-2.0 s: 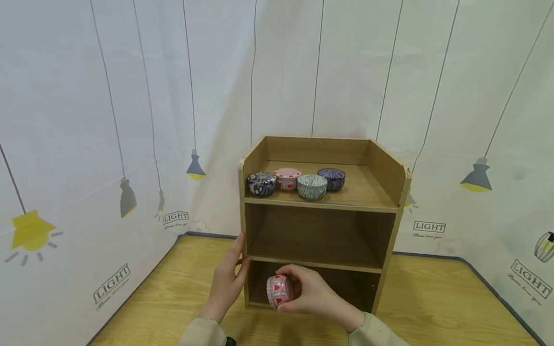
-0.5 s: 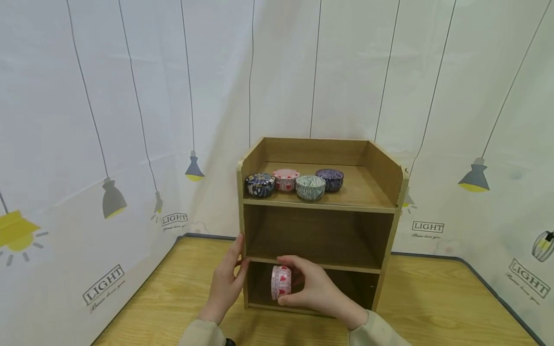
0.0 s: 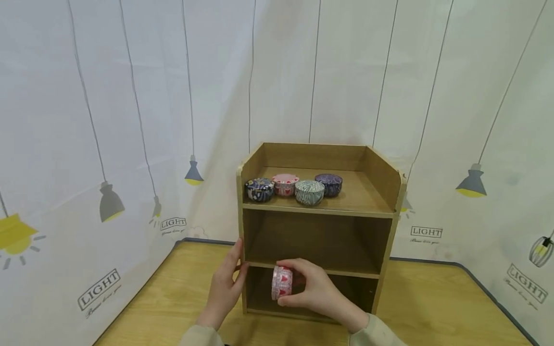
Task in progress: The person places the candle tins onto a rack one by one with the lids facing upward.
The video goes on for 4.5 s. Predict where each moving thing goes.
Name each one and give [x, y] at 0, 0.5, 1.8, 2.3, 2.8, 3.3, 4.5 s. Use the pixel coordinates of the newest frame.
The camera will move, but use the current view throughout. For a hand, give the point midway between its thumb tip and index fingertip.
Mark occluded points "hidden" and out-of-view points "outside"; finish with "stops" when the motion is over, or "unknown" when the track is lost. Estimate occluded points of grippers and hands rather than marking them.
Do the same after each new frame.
pink candle tin with red hearts: [282, 283] [284, 278] [289, 266] [291, 259] [297, 254] [301, 250] [306, 245]
right hand: [277, 274] [279, 269] [285, 259] [287, 254] [293, 249] [297, 244] [304, 240]

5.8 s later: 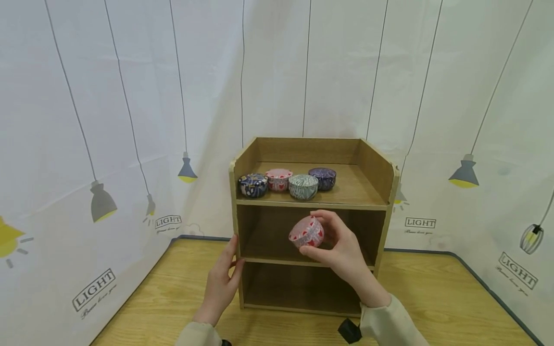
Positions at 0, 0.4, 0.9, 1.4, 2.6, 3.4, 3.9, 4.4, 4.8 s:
pink candle tin with red hearts: [306, 234] [307, 231] [311, 228] [314, 225] [326, 215] [330, 211] [336, 208] [340, 202] [342, 198]
right hand: [305, 228] [307, 226] [310, 224] [313, 220] [325, 211] [330, 209] [335, 205] [339, 200] [341, 196]

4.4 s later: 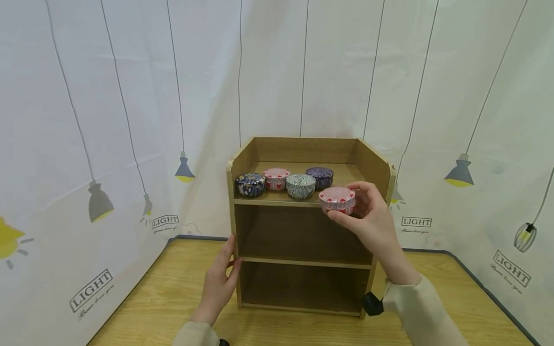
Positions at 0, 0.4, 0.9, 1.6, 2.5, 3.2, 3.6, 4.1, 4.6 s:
pink candle tin with red hearts: [338, 201] [339, 197] [342, 190] [342, 192] [342, 191] [346, 190] stops
right hand: [337, 199] [338, 195] [341, 189] [340, 188] [339, 187] [339, 186] [340, 185] [343, 184] [351, 183]

